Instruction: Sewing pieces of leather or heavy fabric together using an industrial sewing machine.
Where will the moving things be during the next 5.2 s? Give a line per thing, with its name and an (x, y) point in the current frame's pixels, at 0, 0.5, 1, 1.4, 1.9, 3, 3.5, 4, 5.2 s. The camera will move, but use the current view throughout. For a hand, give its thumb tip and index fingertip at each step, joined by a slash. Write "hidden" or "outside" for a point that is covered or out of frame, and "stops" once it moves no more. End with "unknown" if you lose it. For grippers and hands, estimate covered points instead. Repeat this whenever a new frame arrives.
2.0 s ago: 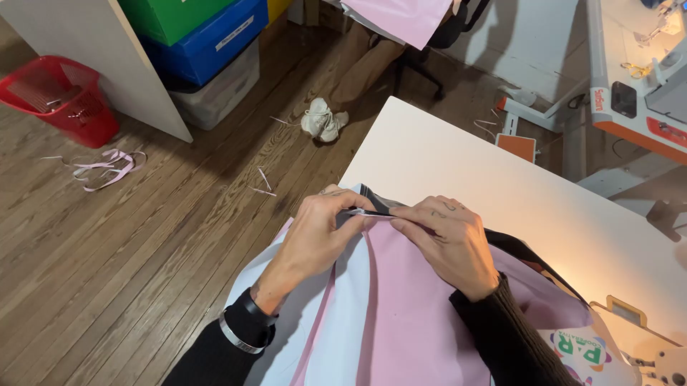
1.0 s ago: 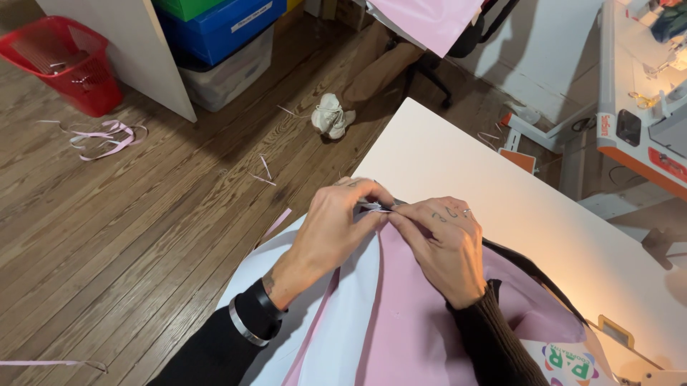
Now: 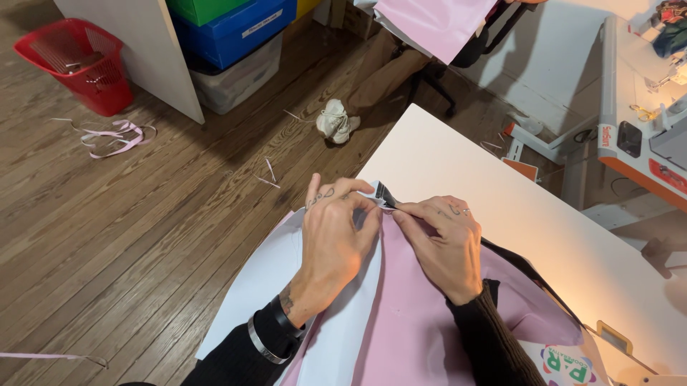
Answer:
pink and white heavy fabric panels with black backing: (397, 298) (403, 296) (402, 293) (400, 290) (402, 288) (419, 306) (407, 305) (412, 306) (389, 266)
left hand: (375, 211)/(371, 216) (392, 212)/(390, 207) (381, 206)/(383, 203) (378, 206)/(381, 203) (382, 203)/(378, 198) (379, 204)/(381, 201) (378, 204)/(379, 198) (376, 201)/(379, 202) (349, 188)/(350, 181)
right hand: (399, 213)/(401, 209) (401, 215)/(405, 209) (410, 218)/(415, 209) (407, 218)/(413, 210) (410, 216)/(414, 212) (425, 223)/(428, 205) (427, 220)/(429, 217) (425, 219)/(427, 218) outside

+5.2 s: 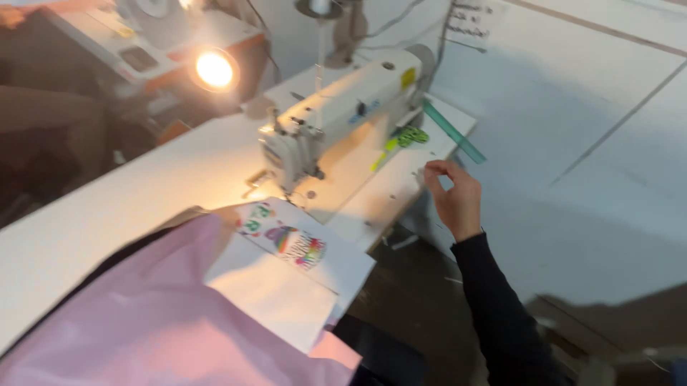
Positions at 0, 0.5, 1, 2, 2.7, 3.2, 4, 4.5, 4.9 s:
pink and white heavy fabric panels with black backing: (188, 316) hidden hidden outside outside outside outside outside outside
right hand: (421, 172)/(424, 165) (420, 134)/(419, 130) (406, 129)/(406, 127) outside outside outside outside outside outside

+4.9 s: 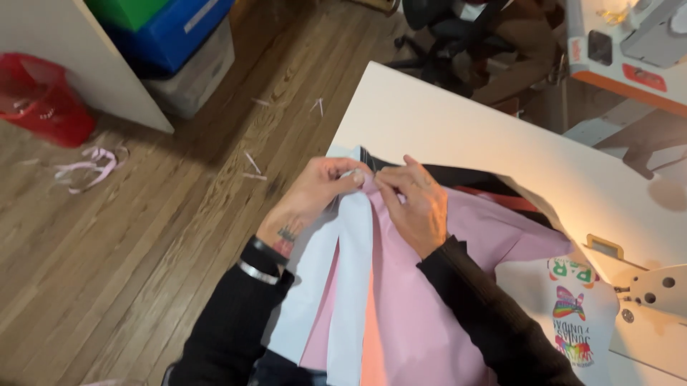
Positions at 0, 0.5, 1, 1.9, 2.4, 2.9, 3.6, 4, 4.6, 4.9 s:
pink and white heavy fabric panels with black backing: (413, 281) (421, 265) (444, 277) (462, 268) (445, 271) (453, 296) (438, 302) (450, 302) (438, 293) (433, 292)
left hand: (362, 182)/(370, 182) (358, 160)/(367, 157) (439, 161)/(451, 149) (555, 217)/(569, 218) (387, 183)/(393, 150) (373, 187)/(378, 174) (418, 218)/(430, 192) (412, 206)/(423, 188) (415, 204)/(412, 191) (414, 203)/(413, 190)
right hand: (379, 182)/(380, 178) (512, 237)/(519, 218) (567, 253)/(574, 247) (571, 241)/(578, 242) (585, 236)/(597, 235) (613, 293)/(634, 290) (570, 284)/(574, 276) (576, 285)/(591, 278) (481, 237)/(503, 215) (482, 232)/(486, 225)

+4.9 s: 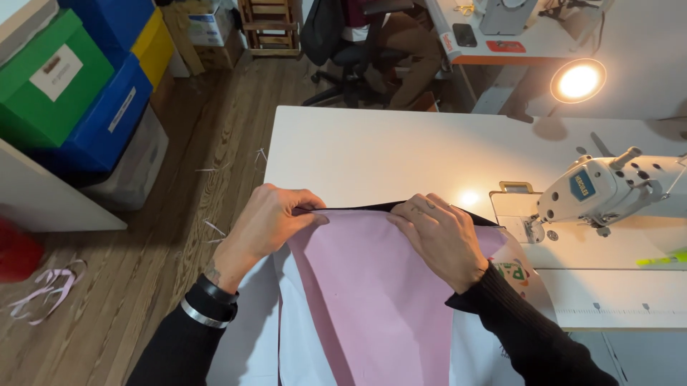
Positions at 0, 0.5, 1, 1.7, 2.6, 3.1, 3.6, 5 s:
left hand: (325, 220)/(322, 208) (298, 217)/(299, 210) (293, 217)/(293, 212) (294, 215)/(297, 205) (305, 206)/(312, 201) (301, 209)/(308, 206) (303, 214)/(309, 205) (294, 214)/(302, 205)
right hand: (393, 222)/(395, 215) (402, 219)/(404, 215) (403, 216)/(409, 209) (405, 213)/(406, 206) (370, 220)/(378, 184) (369, 217)/(378, 201) (376, 213)/(388, 205) (412, 215)/(413, 198)

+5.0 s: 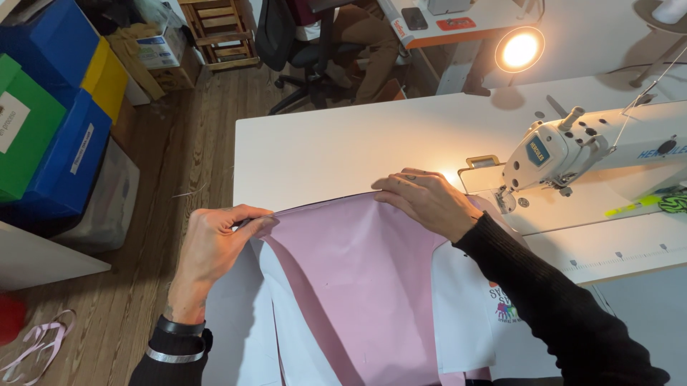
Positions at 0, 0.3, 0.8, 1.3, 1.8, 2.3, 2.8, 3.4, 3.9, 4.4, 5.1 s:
pink and white heavy fabric panels with black backing: (360, 292) (360, 287) (362, 286) (364, 273) (363, 261) (363, 261) (365, 262) (386, 257) (363, 252) (366, 256) (381, 259)
left hand: (263, 220)/(271, 211) (263, 216)/(268, 205) (339, 205)/(339, 194) (341, 205)/(340, 199) (341, 208)/(341, 207) (348, 209)/(345, 208) (346, 208)/(346, 206) (340, 206)/(339, 203) (312, 209)/(310, 201) (307, 215)/(305, 206) (324, 215)/(322, 210)
right hand: (381, 202)/(380, 185) (380, 197)/(378, 190) (377, 194)/(373, 189) (376, 205)/(370, 197) (373, 206)/(369, 199) (372, 207)/(369, 201) (370, 208)/(367, 202) (588, 222)/(595, 214) outside outside (680, 210)/(682, 211)

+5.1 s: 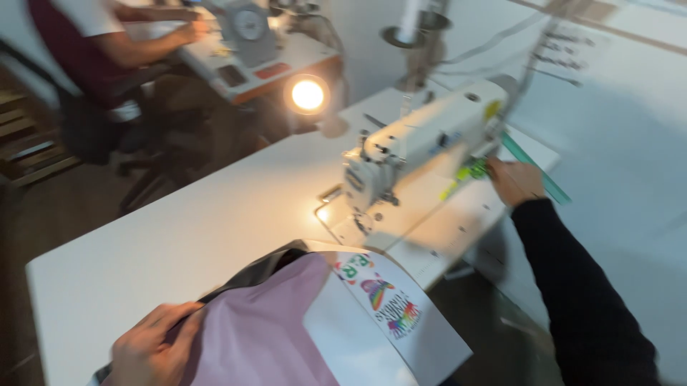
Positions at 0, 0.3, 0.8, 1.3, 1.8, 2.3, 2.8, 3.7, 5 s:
pink and white heavy fabric panels with black backing: (279, 327) (274, 332) (255, 363) (247, 364) (247, 361) (252, 358) (249, 359) (251, 357) (247, 346)
left hand: (198, 314)/(195, 309) (198, 309)/(198, 304) (203, 303)/(202, 297) (201, 304)/(201, 299) (201, 299)/(200, 295) (203, 296)/(204, 293) (204, 296)/(199, 290) (195, 303)/(199, 299) (191, 310)/(197, 298)
right hand: (490, 169)/(491, 169) (492, 170)/(493, 165) (437, 211)/(445, 215) (220, 306)/(222, 303) (226, 301)/(223, 296) (228, 304)/(222, 300) (221, 298)/(220, 289) (232, 284)/(237, 289) (281, 287)/(275, 272)

